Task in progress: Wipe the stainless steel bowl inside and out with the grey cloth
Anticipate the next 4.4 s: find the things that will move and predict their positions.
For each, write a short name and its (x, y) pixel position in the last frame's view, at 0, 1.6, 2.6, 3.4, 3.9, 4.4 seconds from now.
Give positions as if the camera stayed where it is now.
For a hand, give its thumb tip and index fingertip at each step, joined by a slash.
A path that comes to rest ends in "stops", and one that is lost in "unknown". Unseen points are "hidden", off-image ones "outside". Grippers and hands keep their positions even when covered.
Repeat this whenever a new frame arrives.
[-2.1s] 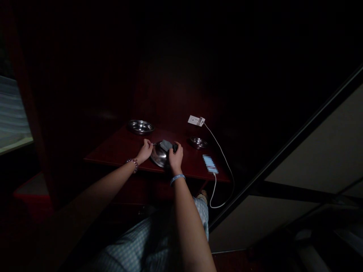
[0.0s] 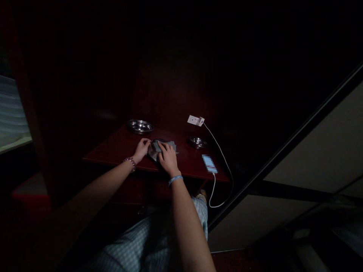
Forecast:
large stainless steel bowl: (158, 153) (159, 150) (162, 145) (163, 140) (162, 141) (161, 142)
grey cloth: (164, 147) (152, 152) (165, 146) (172, 151) (170, 154) (170, 154)
right hand: (159, 152)/(157, 142) (151, 157)/(157, 141) (173, 151)/(168, 137) (170, 149)/(172, 148) (167, 151)/(172, 158) (166, 151)/(169, 159)

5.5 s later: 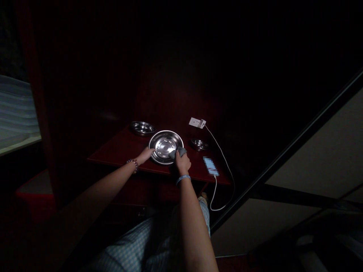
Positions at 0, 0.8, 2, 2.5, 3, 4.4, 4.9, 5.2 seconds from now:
grey cloth: (180, 153) (176, 157) (173, 158) stops
right hand: (177, 151)/(181, 154) (173, 156)/(178, 161) (171, 156)/(174, 163) stops

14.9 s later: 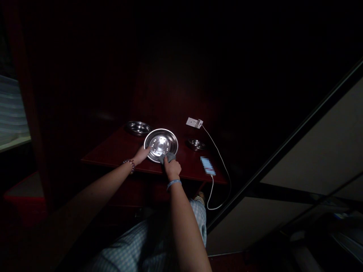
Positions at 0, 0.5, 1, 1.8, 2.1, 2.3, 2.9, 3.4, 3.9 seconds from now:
grey cloth: (169, 157) (169, 157) (168, 157) (178, 148) (179, 146) (181, 145) (170, 150) (160, 148) (161, 157)
right hand: (166, 156)/(170, 163) (166, 156)/(170, 163) (166, 155)/(171, 162) (179, 149)/(183, 145) (180, 151)/(181, 143) (177, 152)/(175, 143) (170, 153)/(171, 144) (157, 158)/(155, 147) (158, 156)/(158, 156)

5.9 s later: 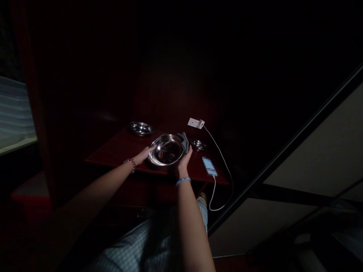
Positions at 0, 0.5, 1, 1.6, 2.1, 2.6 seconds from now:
large stainless steel bowl: (167, 150) (164, 145) (163, 142) (166, 147) (163, 150) (161, 144)
grey cloth: (184, 142) (178, 149) (172, 156) (181, 147) hidden hidden
right hand: (188, 145)/(180, 139) (173, 142)/(165, 144) (173, 147)/(168, 148) (184, 144)/(177, 141) (173, 143)/(166, 145) unknown

